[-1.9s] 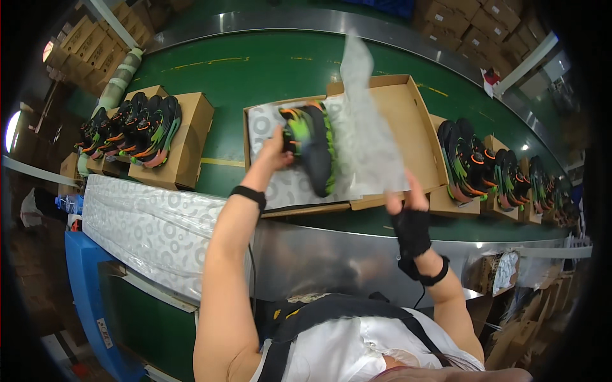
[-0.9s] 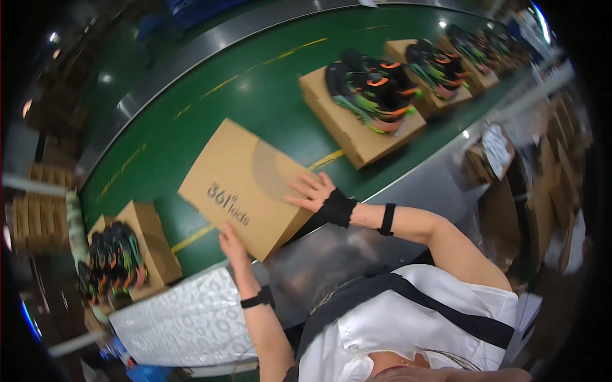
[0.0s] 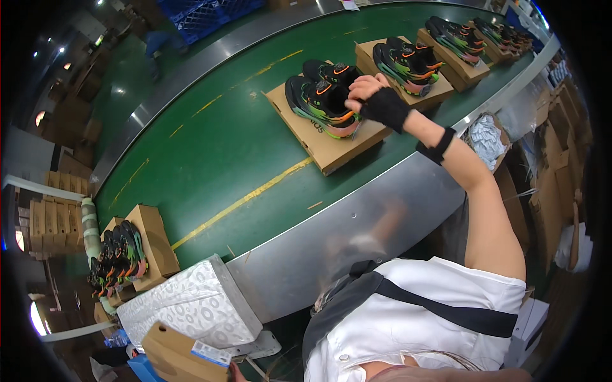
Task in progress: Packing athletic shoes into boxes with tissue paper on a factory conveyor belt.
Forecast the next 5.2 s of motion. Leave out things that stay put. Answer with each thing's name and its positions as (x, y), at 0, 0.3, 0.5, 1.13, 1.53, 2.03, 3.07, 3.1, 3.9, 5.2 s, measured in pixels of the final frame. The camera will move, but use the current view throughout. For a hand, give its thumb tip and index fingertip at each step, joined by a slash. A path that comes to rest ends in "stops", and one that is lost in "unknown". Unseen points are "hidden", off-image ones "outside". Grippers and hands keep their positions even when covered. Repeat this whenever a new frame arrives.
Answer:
brown 361° kids shoebox: (184, 355) outside outside hidden hidden hidden hidden hidden hidden hidden
brown 361° kids shoebox: (330, 129) (330, 129) (330, 129) (330, 129) (324, 115) (296, 151) (284, 170) stops
black, green and orange sneaker: (321, 107) (319, 108) (306, 121) (339, 255) stops
black, green and orange sneaker: (335, 76) (343, 89) (345, 110) (326, 220) (337, 220) stops
small white desiccant packet: hidden hidden hidden hidden hidden hidden (415, 114) (405, 119) (246, 164) hidden
patterned white tissue sheet: hidden hidden hidden hidden hidden hidden (200, 298) (200, 298) (167, 282) (307, 121)
left hand: (218, 372)/(222, 365) (236, 375)/(241, 366) (224, 360)/(231, 351) (282, 162)/(282, 168) (325, 127)/(291, 117) (241, 211)/(241, 203) (213, 314)/(200, 312) (212, 310)/(198, 308) (156, 266)/(156, 258) (226, 215)/(227, 212)
right hand: (350, 108)/(355, 99) (336, 100)/(338, 90) (334, 107)/(339, 98) (365, 233)/(365, 226) (339, 173)/(333, 133) (401, 141)/(402, 135) (412, 112)/(410, 113) (395, 115)/(393, 115) (274, 256)/(247, 233) (376, 268)/(386, 261)

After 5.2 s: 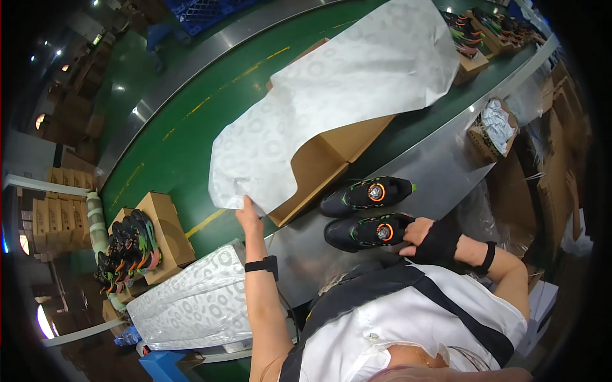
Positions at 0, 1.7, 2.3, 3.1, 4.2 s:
black, green and orange sneaker: (371, 232) (282, 127) hidden hidden hidden
black, green and orange sneaker: (367, 195) (367, 195) (367, 195) (350, 191) (249, 176)
patterned white tissue sheet: (330, 100) (286, 167) (295, 122) (291, 140) (276, 148)
left hand: (246, 196)/(247, 193) (214, 224)/(211, 225) (240, 175)/(239, 167) (309, 207)/(294, 189) (244, 170)/(260, 184)
right hand: (405, 244)/(414, 237) (299, 134)/(302, 138) (270, 169)/(268, 150) (356, 196)/(365, 159) (299, 184)/(308, 193)

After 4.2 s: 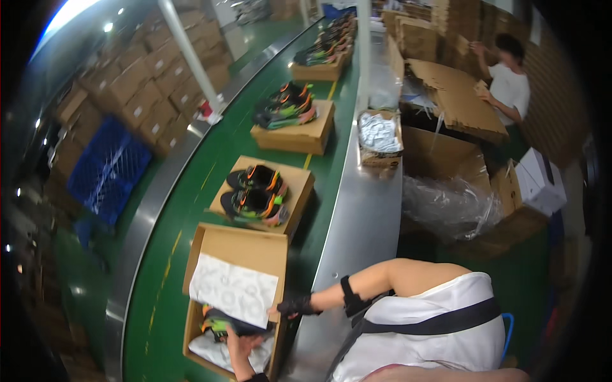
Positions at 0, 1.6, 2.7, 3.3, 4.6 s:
brown 361° kids shoebox: (234, 320) (408, 218) (430, 207) hidden hidden
black, green and orange sneaker: (256, 180) (256, 180) (256, 180) (256, 180) (252, 197)
left hand: (224, 325)/(245, 327) (325, 242)/(305, 252) (378, 255)/(371, 257) (405, 257)/(397, 262) (333, 339)/(335, 337)
right hand: (271, 311)/(283, 312) (410, 251)/(400, 244) (424, 220)/(414, 202) (468, 230)/(455, 219) (269, 210)/(265, 204)

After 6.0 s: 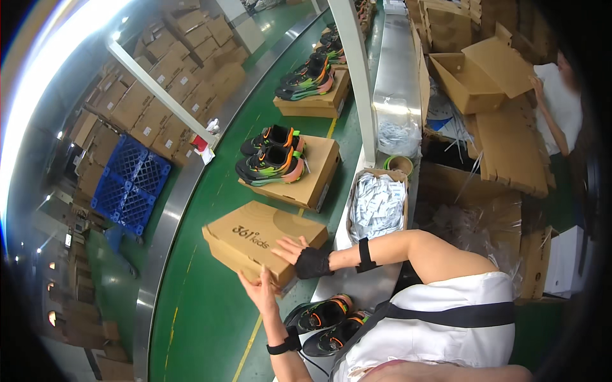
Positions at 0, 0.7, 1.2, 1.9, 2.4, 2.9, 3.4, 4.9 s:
brown 361° kids shoebox: (263, 244) (252, 299) (247, 310) (236, 344) (235, 347) outside stops
small white desiccant packet: hidden hidden (316, 244) (245, 347) (245, 347) hidden hidden hidden
patterned white tissue sheet: outside outside outside outside outside outside (224, 299) (240, 302)
left hand: (266, 270)/(244, 269) (263, 356)/(261, 351) (267, 354)/(266, 349) outside outside outside (256, 353)/(243, 353) outside
right hand: (294, 267)/(274, 250) (362, 222)/(360, 216) (332, 230)/(329, 227) (288, 344)/(285, 343) (286, 346)/(287, 344) outside/(228, 372) (258, 215)/(259, 208) (316, 267)/(317, 252)

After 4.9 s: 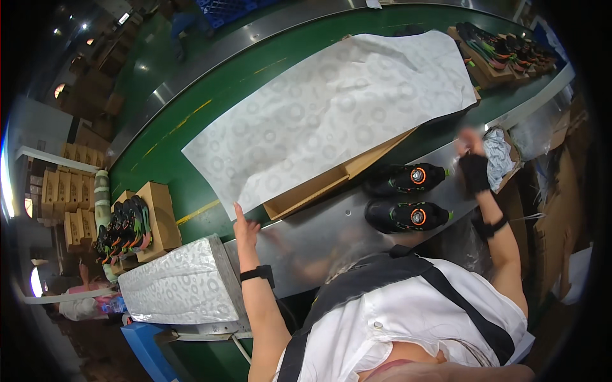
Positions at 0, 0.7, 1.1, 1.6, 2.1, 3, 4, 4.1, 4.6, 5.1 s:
brown 361° kids shoebox: (320, 172) (320, 172) (320, 172) (320, 172) (320, 172) (320, 172) (291, 145) (284, 150) (274, 150) (258, 160)
black, green and orange sneaker: (407, 216) (332, 186) (372, 75) (321, 110) hidden hidden hidden hidden hidden hidden
black, green and orange sneaker: (405, 179) (405, 179) (405, 179) (405, 179) (405, 179) (381, 206) (279, 142) (276, 146) (276, 146) hidden
patterned white tissue sheet: (335, 115) (303, 113) (301, 132) (297, 140) (318, 110) (294, 130) (294, 130) (294, 130) (252, 146) hidden
left hand: (235, 204)/(247, 212) (273, 194)/(276, 195) (271, 200)/(273, 202) (258, 206)/(258, 208) (305, 177)/(298, 168) (363, 220)/(346, 189) (281, 149)/(295, 155) (260, 158)/(280, 156) (281, 152)/(282, 155) (246, 191)/(256, 194)
right hand: (455, 142)/(464, 133) (375, 183)/(371, 175) (399, 100)/(388, 81) (360, 100)/(350, 103) (289, 165)/(287, 165) (388, 211)/(384, 171) (342, 170)/(347, 151) (331, 171)/(335, 146) (326, 171)/(326, 145) (321, 178)/(300, 172)

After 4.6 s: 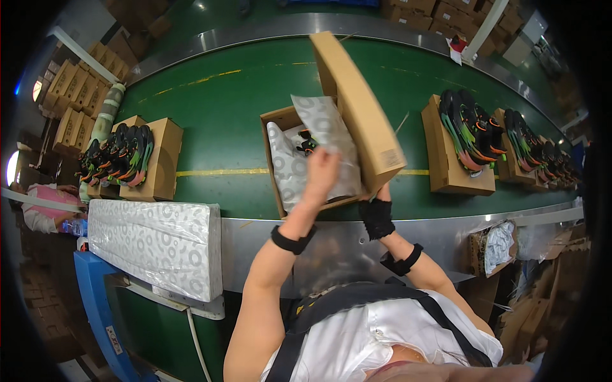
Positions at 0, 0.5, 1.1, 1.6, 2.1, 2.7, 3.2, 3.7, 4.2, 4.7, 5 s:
brown 361° kids shoebox: (325, 153) (307, 154) (413, 171) (155, 293) outside outside hidden hidden hidden hidden hidden
brown 361° kids shoebox: (459, 158) (459, 158) (459, 158) (459, 158) (459, 158) (447, 151) (430, 150) (415, 140) (369, 156) stops
black, green and orange sneaker: (461, 134) (461, 134) (461, 134) (461, 134) (427, 190) (380, 271) stops
black, green and orange sneaker: (482, 127) (482, 127) (482, 127) (475, 118) (440, 153) (381, 239) (375, 237) stops
small white desiccant packet: hidden hidden hidden hidden hidden hidden hidden hidden hidden (498, 212) (404, 164)
left hand: (331, 158)/(330, 161) (270, 178)/(276, 183) (276, 185)/(293, 177) (164, 329)/(165, 305) (236, 254)/(235, 246) (413, 227)/(402, 224) (425, 207)/(427, 181) (390, 184)/(385, 162) (313, 195)/(304, 185) (176, 242)/(166, 237) (183, 246)/(169, 240)
right hand: (360, 194)/(373, 171) (349, 197)/(334, 183) (375, 202)/(365, 186) (472, 140)/(476, 134) (457, 194)/(460, 191) (432, 186)/(431, 170) (446, 214)/(468, 185) (467, 207)/(485, 191) (472, 236)/(474, 233) (501, 216)/(499, 215) (413, 192)/(416, 172)

